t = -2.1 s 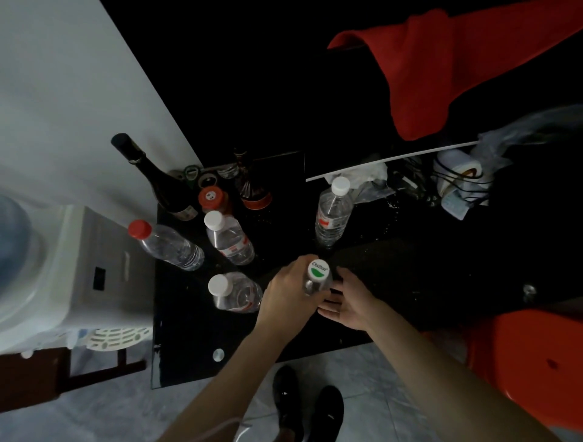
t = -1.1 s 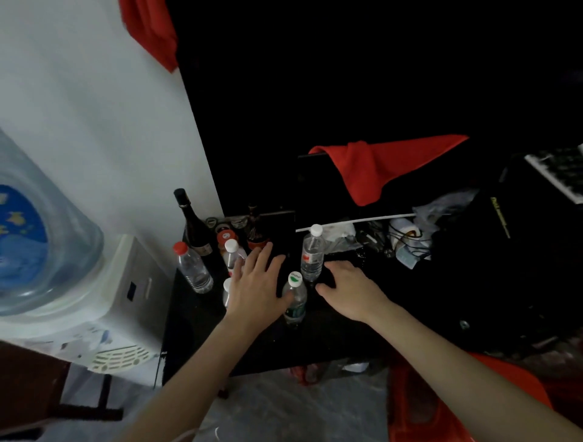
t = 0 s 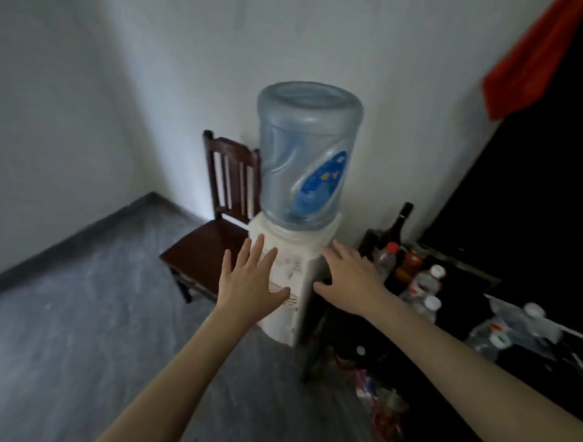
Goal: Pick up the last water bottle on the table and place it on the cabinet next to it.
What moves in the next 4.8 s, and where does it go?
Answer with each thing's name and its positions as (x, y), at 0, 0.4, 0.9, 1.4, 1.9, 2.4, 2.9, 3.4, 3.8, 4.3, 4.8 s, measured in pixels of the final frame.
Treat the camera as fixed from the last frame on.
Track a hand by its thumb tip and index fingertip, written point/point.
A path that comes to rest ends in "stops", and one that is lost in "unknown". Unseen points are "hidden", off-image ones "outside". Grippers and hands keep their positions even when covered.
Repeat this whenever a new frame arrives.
left hand: (290, 285)/(275, 242) (166, 341)/(126, 309) outside unknown
right hand: (314, 282)/(324, 242) (186, 321)/(186, 277) outside unknown

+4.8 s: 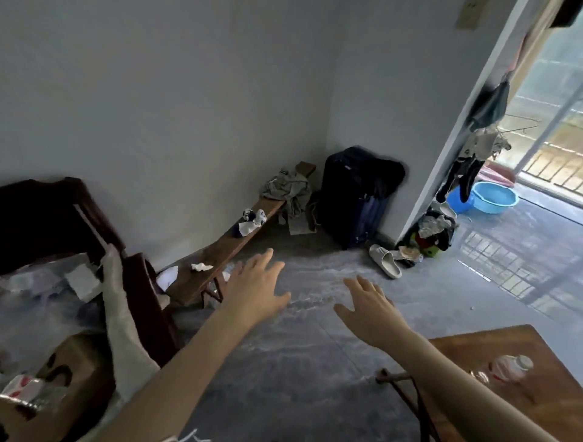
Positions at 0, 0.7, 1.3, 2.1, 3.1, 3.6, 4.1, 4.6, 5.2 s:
clear water bottle with red-white label and white cap: (502, 369) (502, 369) (502, 369) (502, 369) outside outside outside hidden hidden
left hand: (291, 291)/(282, 259) (458, 295)/(469, 274) (530, 340)/(538, 336) (483, 369)/(499, 358) outside outside outside unknown
right hand: (333, 303)/(345, 276) (493, 344)/(516, 348) (552, 392)/outside (502, 394)/(522, 409) outside/(571, 415) outside outside outside unknown

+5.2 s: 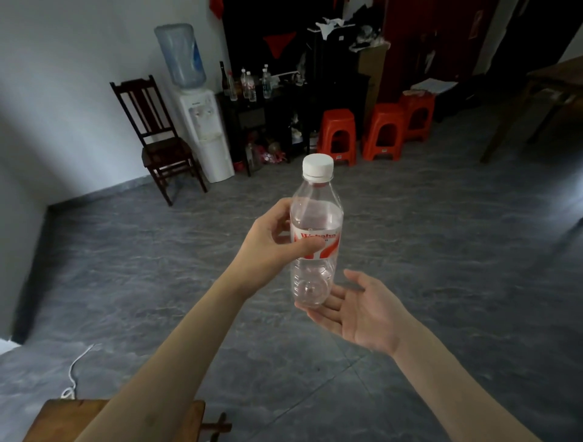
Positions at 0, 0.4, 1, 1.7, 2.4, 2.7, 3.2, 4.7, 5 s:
clear water bottle with red-white label and white cap: (315, 233) (301, 194) (260, 127) (273, 90) (268, 72) (247, 64) (243, 54) (246, 43) (236, 47)
left hand: (323, 239)/(315, 210) (308, 200)/(301, 177) (265, 131)/(262, 116) (277, 90)/(274, 82) (272, 70)/(269, 68) (249, 61)/(247, 61) (245, 54)/(244, 51) (247, 44)/(245, 42) (239, 46)/(236, 47)
right hand: (339, 273)/(306, 288) (327, 239)/(299, 254) (286, 171)/(264, 185) (291, 129)/(274, 143) (280, 107)/(268, 118) (261, 96)/(251, 106) (259, 82)/(248, 92) (255, 64)/(249, 70) (248, 68)/(242, 73)

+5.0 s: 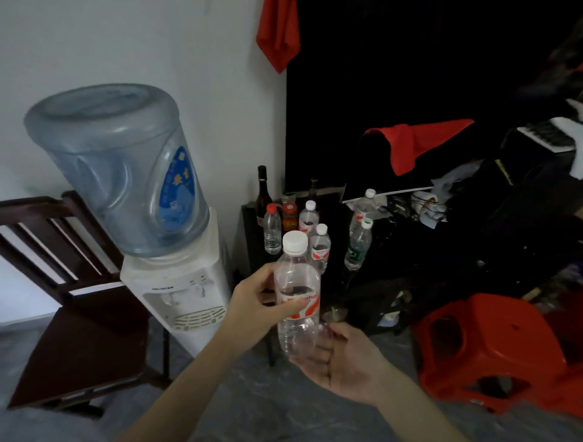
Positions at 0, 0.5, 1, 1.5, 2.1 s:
clear water bottle with red-white label and white cap: (297, 294) (274, 249) (275, 238) (276, 251) (276, 249)
left hand: (308, 298)/(298, 268) (280, 255)/(271, 234) (281, 244)/(271, 227) (280, 258)/(274, 242) (280, 258)/(274, 237)
right hand: (326, 326)/(297, 344) (296, 279)/(281, 292) (290, 259)/(281, 267) (283, 266)/(279, 266) (290, 261)/(282, 267)

